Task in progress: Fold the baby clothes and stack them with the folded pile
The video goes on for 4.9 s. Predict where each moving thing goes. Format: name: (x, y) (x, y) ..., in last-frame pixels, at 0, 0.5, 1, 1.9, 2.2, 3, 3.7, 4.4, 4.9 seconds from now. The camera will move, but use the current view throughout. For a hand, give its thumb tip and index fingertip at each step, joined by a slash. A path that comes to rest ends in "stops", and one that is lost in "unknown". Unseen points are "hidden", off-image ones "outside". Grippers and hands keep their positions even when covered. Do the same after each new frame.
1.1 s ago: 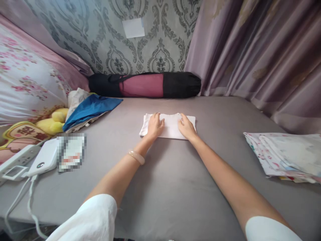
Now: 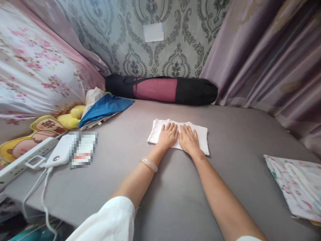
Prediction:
left hand: (178, 131)/(177, 125) (178, 132)/(177, 126) (171, 130)/(166, 124) (167, 129)/(161, 124) (164, 127)/(159, 122) (160, 127)/(156, 122) (141, 117)/(145, 118) (140, 120)/(143, 119) (140, 120)/(142, 120)

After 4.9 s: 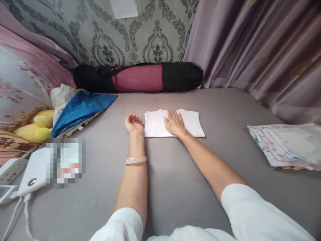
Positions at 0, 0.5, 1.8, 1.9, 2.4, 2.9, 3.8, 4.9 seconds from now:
left hand: (130, 116)/(132, 115) (130, 116)/(132, 115) (127, 117)/(127, 116) (127, 117)/(127, 115) (125, 118)/(125, 116) (125, 116)/(127, 115) (164, 119)/(162, 118) (155, 110)/(154, 107)
right hand: (166, 118)/(169, 112) (159, 118)/(162, 111) (150, 120)/(153, 113) (150, 120)/(153, 113) (144, 123)/(147, 115) (142, 121)/(145, 114) (182, 114)/(182, 108) (195, 110)/(193, 109)

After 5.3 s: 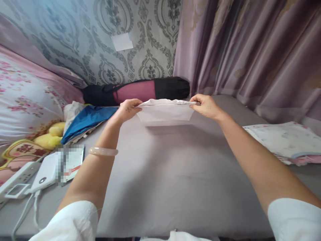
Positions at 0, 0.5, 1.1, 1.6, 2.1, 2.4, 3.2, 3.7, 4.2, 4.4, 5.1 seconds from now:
pale pink baby shirt: (166, 111) (166, 135) (166, 141) stops
left hand: (142, 109)/(144, 107) (138, 139)/(145, 139) (144, 150)/(145, 152) (164, 136)/(164, 129) (164, 135)/(164, 130) (167, 134)/(166, 129) (159, 135)/(155, 129) (154, 133)/(149, 129) (148, 133)/(145, 129) (148, 133)/(144, 128) (129, 129)/(129, 128)
right hand: (189, 106)/(189, 104) (195, 137)/(187, 136) (193, 149)/(188, 151) (166, 138)/(165, 128) (167, 136)/(166, 129) (168, 136)/(167, 129) (174, 134)/(175, 128) (177, 132)/(180, 127) (182, 131)/(185, 126) (182, 131)/(185, 126) (178, 132)/(182, 126)

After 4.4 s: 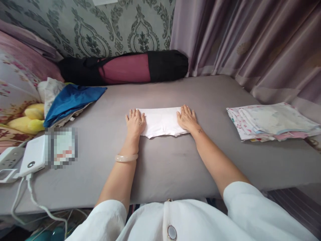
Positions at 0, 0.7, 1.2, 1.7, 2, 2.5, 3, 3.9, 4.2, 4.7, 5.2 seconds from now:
left hand: (143, 115)/(139, 111) (122, 111)/(122, 110) (120, 112)/(119, 110) (121, 113)/(120, 110) (121, 112)/(120, 110) (121, 112)/(120, 110) (121, 112)/(119, 110) (119, 113)/(116, 112) (119, 113)/(117, 111) (122, 112)/(120, 110) (138, 113)/(139, 110)
right hand: (178, 113)/(182, 107) (175, 114)/(179, 108) (170, 115)/(174, 109) (165, 118)/(169, 111) (160, 118)/(164, 111) (154, 119)/(158, 112) (149, 121)/(153, 112) (134, 126)/(136, 116) (133, 120)/(135, 112) (136, 116)/(139, 109) (144, 115)/(147, 109)

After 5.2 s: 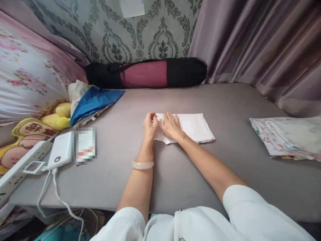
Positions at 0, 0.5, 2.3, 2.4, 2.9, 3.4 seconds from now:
pale pink baby shirt: (182, 128) (182, 128) (184, 131) (183, 130) (184, 132) (197, 126)
left hand: (156, 118)/(157, 115) (165, 122)/(168, 118) (161, 122)/(156, 124) (161, 123)/(155, 124) (161, 125)/(155, 122) unknown
right hand: (161, 120)/(164, 114) (172, 122)/(174, 115) (204, 123)/(205, 120) (203, 124)/(205, 121) (205, 122)/(206, 123) (216, 123)/(214, 124)

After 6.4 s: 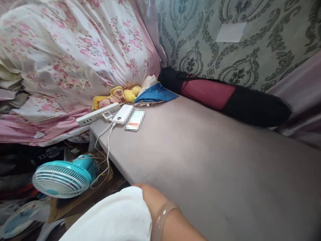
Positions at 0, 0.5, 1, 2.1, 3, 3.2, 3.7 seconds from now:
blue baby garment: (157, 94) (157, 94) (157, 94) (159, 93) (182, 111) (191, 119) (208, 139)

